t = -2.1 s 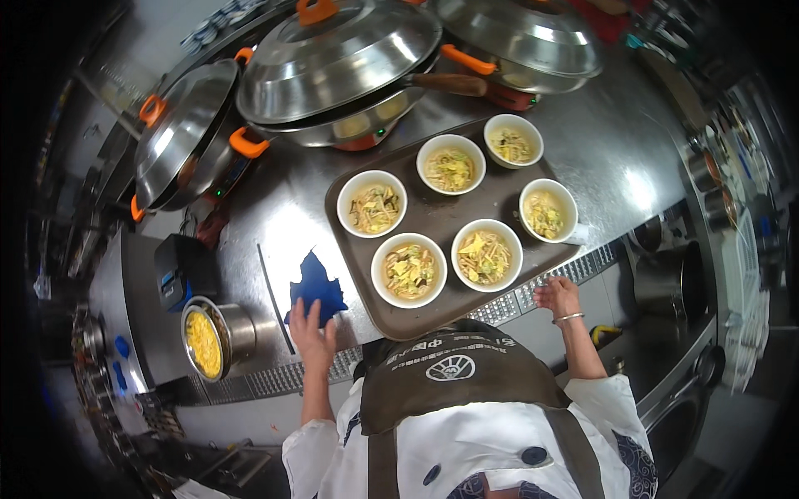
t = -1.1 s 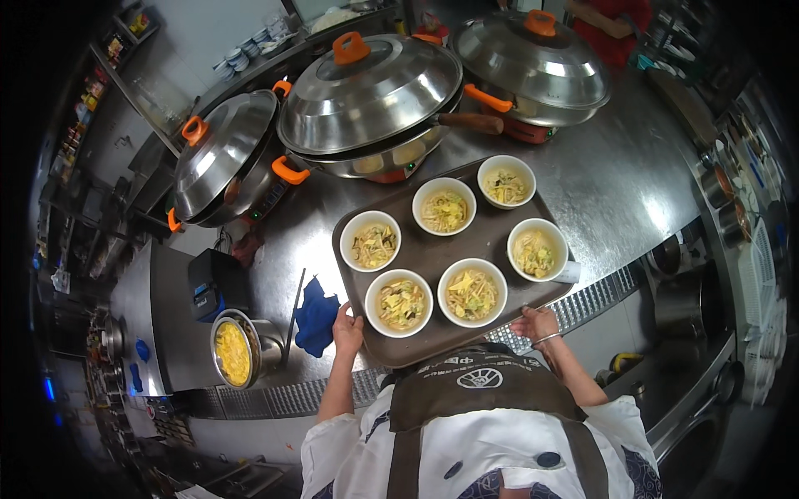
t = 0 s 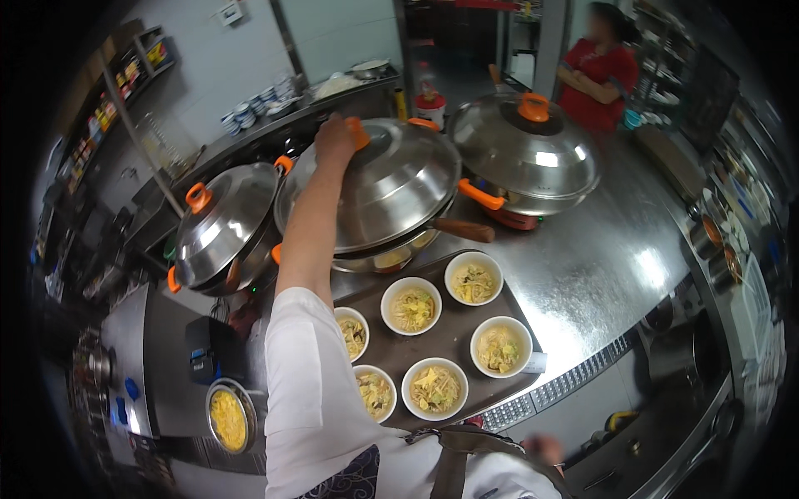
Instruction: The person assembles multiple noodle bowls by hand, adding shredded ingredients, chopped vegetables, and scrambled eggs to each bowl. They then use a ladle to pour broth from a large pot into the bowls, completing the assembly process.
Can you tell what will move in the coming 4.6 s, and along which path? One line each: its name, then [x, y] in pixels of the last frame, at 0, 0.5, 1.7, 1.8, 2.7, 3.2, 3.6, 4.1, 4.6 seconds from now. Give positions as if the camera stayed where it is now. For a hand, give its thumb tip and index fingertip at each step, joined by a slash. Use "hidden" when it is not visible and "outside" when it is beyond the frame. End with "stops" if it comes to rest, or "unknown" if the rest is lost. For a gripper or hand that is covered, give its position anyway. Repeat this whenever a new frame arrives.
large steel lid with orange knob: [371, 181] [297, 224] outside outside hidden hidden hidden hidden hidden
long ladle with wooden handle: [442, 225] [442, 225] [442, 225] [442, 225] [442, 225] [442, 225] [410, 218] [378, 246] [434, 223]
white bowl of noodles: [348, 334] [348, 334] [348, 334] [348, 334] [348, 334] [348, 334] [302, 346] [290, 340] [278, 338]
left hand: [345, 127]/[340, 123] [134, 184]/[133, 195] unknown
right hand: [542, 429]/[537, 430] [517, 375]/[515, 378] [398, 456]/[402, 456] [402, 459]/[406, 458] [432, 427]/[431, 428] [459, 342]/[455, 341] [449, 238]/[446, 231] [338, 265]/[340, 272] [412, 267]/[413, 255]

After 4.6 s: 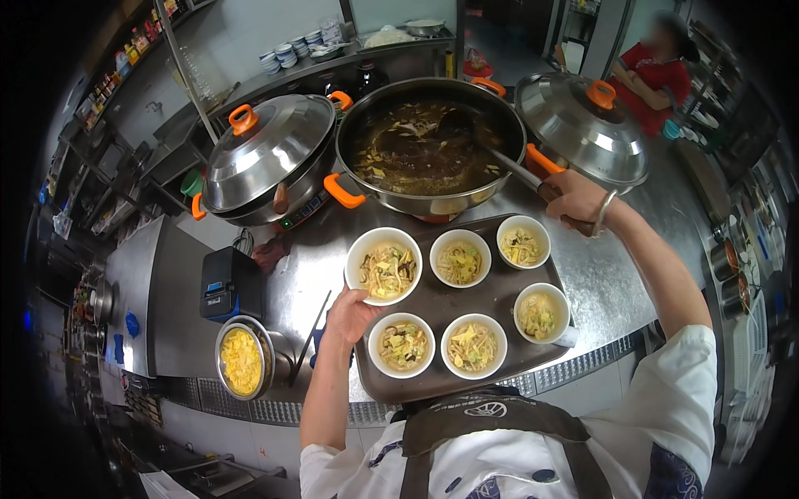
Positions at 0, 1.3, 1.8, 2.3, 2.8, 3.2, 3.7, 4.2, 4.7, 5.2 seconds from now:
long ladle with wooden handle: [524, 176] [491, 202] [513, 198] [529, 204] [515, 267] [499, 289] [484, 286] [486, 282] stops
white bowl of noodles: [383, 266] [363, 255] [387, 239] [394, 237] [385, 248] [379, 253] [378, 255] [375, 258] [383, 257] [382, 254]
left hand: [365, 292]/[369, 268] [350, 280]/[353, 268] [374, 261]/[370, 246] [382, 257]/[378, 243] [373, 262]/[370, 251] [368, 267]/[363, 254] [368, 270]/[364, 257] [368, 272]/[364, 265] stops
right hand: [553, 210]/[547, 200] [539, 219]/[534, 228] [565, 216]/[553, 223] [598, 235]/[572, 233] [631, 320]/[601, 310] [611, 367]/[579, 328] [594, 376]/[570, 331] [585, 374]/[562, 329] [578, 377]/[559, 334] [564, 378]/[551, 336]

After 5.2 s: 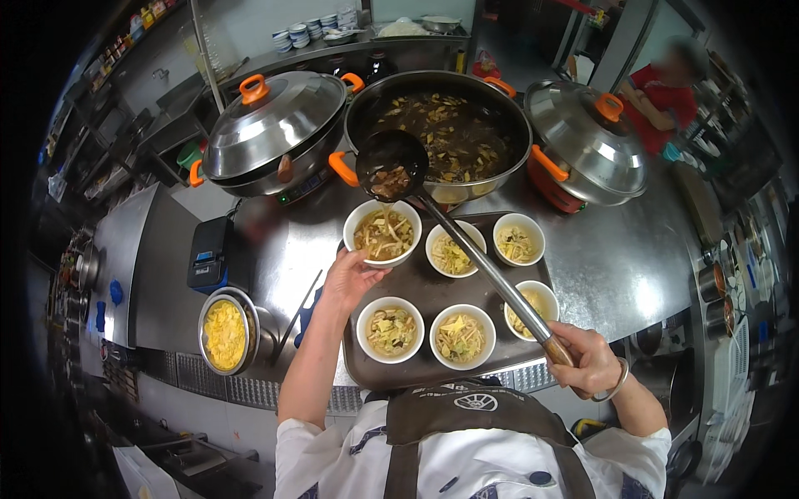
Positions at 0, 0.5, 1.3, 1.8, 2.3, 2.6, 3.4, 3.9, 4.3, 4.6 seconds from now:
long ladle with wooden handle: [483, 264] [474, 265] [471, 273] [469, 273] [468, 275] [464, 287] [465, 304] [471, 307] [475, 309] [491, 313]
white bowl of noodles: [382, 232] [387, 233] [389, 235] [390, 236] [391, 234] [383, 240] [386, 261] stops
left hand: [365, 252]/[365, 247] [369, 252]/[370, 246] [371, 251]/[374, 246] [372, 253]/[376, 247] [370, 252]/[372, 247] [366, 260]/[369, 249] [362, 264]/[348, 253] [394, 253]/[393, 239] [392, 256]/[387, 244] [438, 241]/[438, 232]
right hand: [554, 371]/[544, 328] [545, 371]/[539, 331] [535, 373]/[531, 332] [533, 373]/[531, 335] [532, 374]/[530, 338] [528, 379]/[525, 342] [522, 388]/[515, 352] [521, 390]/[517, 356] [525, 395]/[523, 360] [530, 402]/[532, 367]

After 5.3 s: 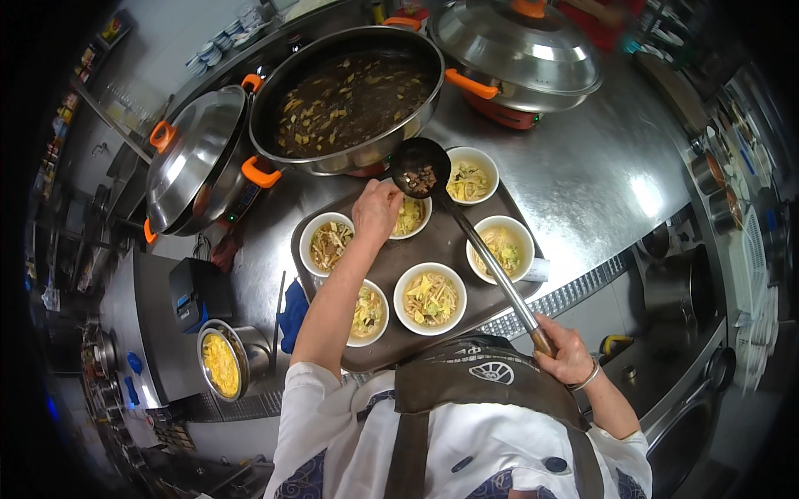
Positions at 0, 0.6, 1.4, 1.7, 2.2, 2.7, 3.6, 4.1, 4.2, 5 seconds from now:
long ladle with wooden handle: [489, 261] [497, 256] [511, 254] [522, 250] [532, 247] [530, 247] [546, 325] [529, 326] [521, 328] [518, 292]
left hand: [401, 197]/[396, 193] [434, 183]/[432, 177] [443, 162]/[442, 156] [465, 167]/[474, 148] [468, 169]/[479, 151] [461, 174]/[461, 166] [507, 250]/[510, 249] [417, 272]/[413, 275] [398, 277]/[397, 277] [420, 326]/[422, 314]
right hand: [539, 353]/[538, 316] [543, 357]/[544, 319] [544, 354]/[548, 317] [549, 352]/[556, 314] [553, 344]/[559, 310] [555, 349]/[561, 313] [553, 426]/[564, 395] [558, 431]/[561, 398] [556, 433]/[558, 401] [576, 413]/[571, 367]

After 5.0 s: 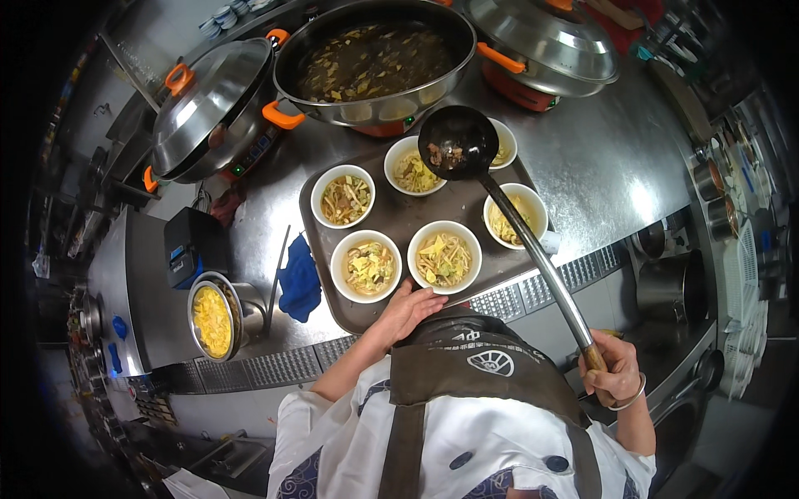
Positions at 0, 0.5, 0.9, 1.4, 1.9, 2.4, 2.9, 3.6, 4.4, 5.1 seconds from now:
long ladle with wooden handle: [537, 252] [542, 217] [530, 113] [481, 67] [464, 73] [479, 80] [498, 107] [486, 202] [533, 165] [475, 58]
white bowl of noodles: [444, 257] [444, 258] [445, 259] [386, 212] [358, 178] [356, 151] [358, 145] [351, 177] [402, 200] [451, 249]
left hand: [430, 288]/[431, 278] [435, 285]/[434, 266] [433, 290]/[432, 261] [378, 256]/[372, 224] [351, 218]/[354, 196] [349, 183]/[345, 169] [348, 172]/[352, 166] [343, 202]/[344, 193] [388, 234]/[386, 215] [444, 278]/[434, 260]
right hand: [590, 379]/[587, 330] [609, 357]/[602, 302] [593, 196]/[577, 172] [534, 107]/[532, 103] [523, 95]/[521, 98] [555, 101]/[532, 104] [642, 173]/[588, 153] [588, 332]/[573, 274] [631, 298]/[609, 235] [540, 98]/[533, 87]

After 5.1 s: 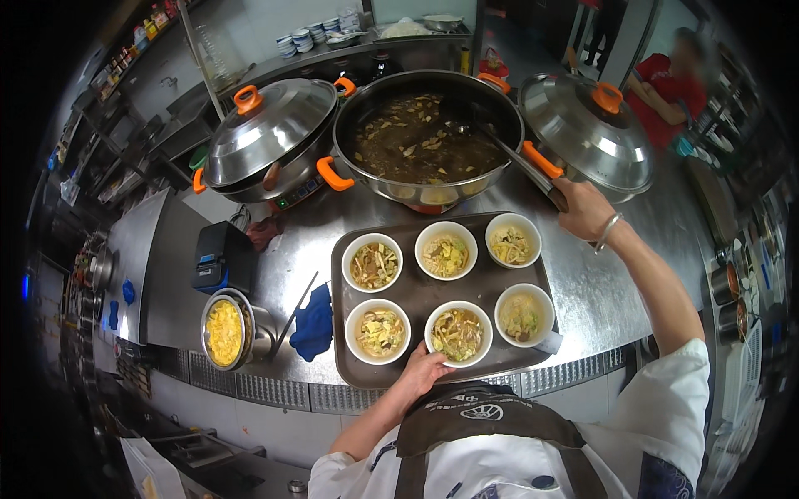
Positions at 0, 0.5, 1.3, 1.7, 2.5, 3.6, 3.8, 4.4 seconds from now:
long ladle with wooden handle: [518, 162] [490, 169] [478, 190] [487, 191] [489, 187] [500, 272] [495, 277] [496, 280]
white bowl of noodles: [377, 332] [377, 332] [377, 332] [378, 332] [358, 319] [378, 232] [374, 238] [375, 250]
left hand: [446, 356]/[442, 337] [444, 354]/[443, 341] [389, 374]/[397, 371] [365, 359]/[365, 345] [349, 349]/[348, 322] [363, 254]/[366, 244] [360, 260]/[365, 250] [356, 265]/[363, 254]
right hand: [568, 210]/[565, 198] [532, 199]/[521, 192] [531, 218]/[512, 211] [540, 223]/[519, 209] [549, 219]/[525, 208] [609, 375]/[577, 320] [601, 388]/[573, 332] [590, 391]/[567, 332]

